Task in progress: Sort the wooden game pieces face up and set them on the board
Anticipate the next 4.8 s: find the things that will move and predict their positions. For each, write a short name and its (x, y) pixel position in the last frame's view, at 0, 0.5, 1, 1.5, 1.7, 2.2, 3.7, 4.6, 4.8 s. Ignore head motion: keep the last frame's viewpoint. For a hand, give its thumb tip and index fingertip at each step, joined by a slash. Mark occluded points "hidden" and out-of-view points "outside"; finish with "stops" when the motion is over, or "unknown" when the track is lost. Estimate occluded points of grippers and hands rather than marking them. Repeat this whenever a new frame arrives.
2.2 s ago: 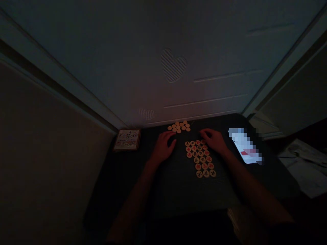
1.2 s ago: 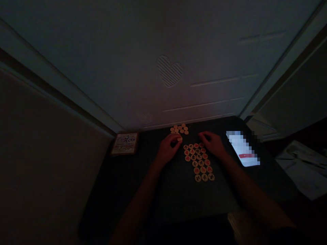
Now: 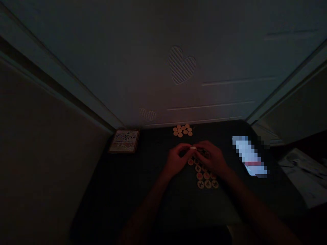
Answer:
round wooden chess piece: (193, 148) (193, 148) (193, 148) (192, 147) (192, 148) (193, 147) (187, 144) (192, 172) (191, 173)
left hand: (193, 151)/(193, 148) (192, 149)/(190, 145) (191, 148)/(189, 146) (190, 148)/(191, 148) (190, 148)/(191, 148) (193, 151)/(191, 148) (188, 145)/(186, 142) (193, 175)/(193, 171) (193, 176)/(193, 174)
right hand: (196, 153)/(194, 148) (194, 155)/(191, 146) (196, 153)/(191, 145) (196, 153)/(191, 145) (197, 152)/(191, 145) (198, 150)/(192, 146) (207, 140)/(204, 138) (208, 138)/(206, 137) (208, 138)/(206, 137)

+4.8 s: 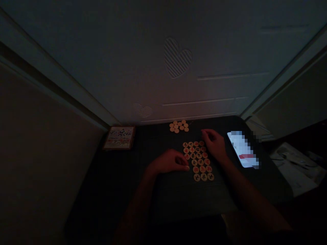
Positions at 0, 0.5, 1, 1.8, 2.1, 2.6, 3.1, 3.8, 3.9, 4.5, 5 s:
round wooden chess piece: (172, 129) (172, 129) (172, 129) (172, 129) (172, 129) (172, 129) (172, 129) (174, 135) (175, 135) (176, 137) (188, 142)
left hand: (189, 170)/(189, 168) (189, 173)/(189, 169) (190, 175)/(190, 170) (189, 170)/(190, 165) (188, 168)/(190, 164) (188, 168)/(190, 164) (175, 140)/(177, 132) (172, 140)/(173, 137) (174, 141)/(174, 134) (177, 140)/(178, 138) (189, 145)/(188, 140)
right hand: (203, 133)/(202, 132) (203, 133)/(202, 132) (203, 132)/(201, 132) (203, 132)/(201, 132) (203, 132)/(201, 132) (203, 132)/(201, 132) (204, 132)/(201, 132) (203, 132)/(201, 132) (202, 133)/(200, 132) (202, 133)/(200, 133) (193, 146)/(189, 139)

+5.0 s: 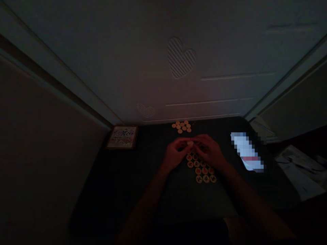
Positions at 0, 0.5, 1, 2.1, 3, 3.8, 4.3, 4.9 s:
round wooden chess piece: (190, 143) (193, 146) (191, 145) (193, 145) (191, 175) (192, 172) stops
left hand: (191, 146)/(190, 141) (194, 149)/(192, 146) (190, 144)/(189, 142) (192, 146)/(191, 144) (193, 175)/(192, 176) (191, 177)/(195, 173) (186, 170)/(188, 166) (192, 173)/(194, 169)
right hand: (195, 147)/(191, 140) (193, 149)/(193, 147) (192, 150)/(190, 143) (200, 143)/(197, 136) (204, 135)/(201, 132) (203, 135)/(200, 134) stops

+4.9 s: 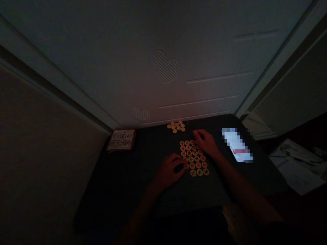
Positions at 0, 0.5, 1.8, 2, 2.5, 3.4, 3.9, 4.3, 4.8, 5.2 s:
round wooden chess piece: (175, 131) (175, 131) (174, 134) (174, 136) (179, 138) (184, 143) (184, 143) (182, 142) (180, 165) (183, 174)
left hand: (186, 168)/(188, 164) (177, 155)/(179, 150) (175, 138)/(175, 135) (176, 139)/(175, 136) (179, 140)/(178, 137) (182, 142)/(182, 141) (182, 141)/(182, 141) (182, 142)/(179, 141) (182, 166)/(180, 165) (185, 173)/(184, 173)
right hand: (195, 133)/(193, 133) (195, 133)/(193, 133) (196, 132)/(193, 132) (196, 132)/(193, 132) (191, 138)/(189, 136) (185, 144)/(184, 141) (184, 147)/(182, 140) (185, 146)/(182, 139) (198, 131)/(196, 132) (199, 131)/(197, 131)

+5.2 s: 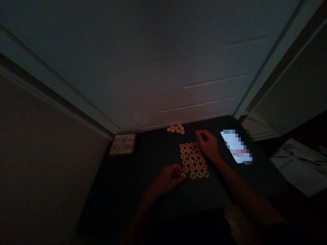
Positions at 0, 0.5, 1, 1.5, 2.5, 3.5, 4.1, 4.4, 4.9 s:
round wooden chess piece: (182, 132) (182, 132) (182, 132) (182, 132) (182, 129) (183, 142) (183, 145) (184, 146) (182, 147)
left hand: (185, 176)/(184, 175) (185, 178)/(183, 176) (185, 181)/(185, 177) (177, 158)/(177, 156) (179, 137)/(186, 133) (182, 144)/(184, 140) (182, 146)/(183, 142) (181, 145)/(182, 144) (184, 148)/(180, 148)
right hand: (198, 134)/(196, 134) (198, 133)/(196, 133) (198, 133)/(196, 134) (198, 132)/(197, 133) (200, 131)/(197, 132) (188, 144)/(185, 139) (185, 147)/(182, 143) (184, 150)/(181, 143) (183, 153)/(179, 146)

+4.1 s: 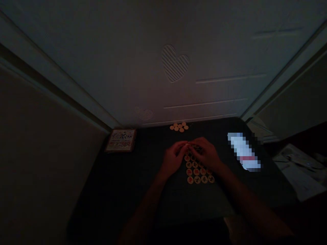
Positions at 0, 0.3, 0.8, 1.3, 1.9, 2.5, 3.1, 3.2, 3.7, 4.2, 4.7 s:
round wooden chess piece: (188, 146) (189, 147) (187, 149) (187, 150) (179, 146) (180, 146) (181, 146) (181, 146) (181, 146) (181, 146) hidden
round wooden chess piece: (186, 127) (186, 127) (186, 127) (186, 127) (186, 127) (186, 127) (186, 127) (186, 127) (185, 128) (188, 130) (186, 139)
left hand: (187, 147)/(188, 143) (187, 146)/(187, 145) (190, 150)/(184, 149) (187, 149)/(184, 149) (180, 147)/(181, 144) (180, 146)/(181, 144) (176, 144)/(179, 141) (175, 144)/(178, 141) (173, 144)/(176, 142) (174, 144)/(176, 142) (180, 148)/(181, 146)
right hand: (191, 149)/(188, 144) (190, 152)/(187, 144) (188, 155)/(184, 147) (187, 155)/(182, 146) (196, 144)/(192, 139) (198, 142)/(194, 139) (204, 131)/(202, 129) (199, 131)/(197, 129) (186, 131)/(184, 129) (187, 132)/(186, 130) (188, 141)/(184, 140)

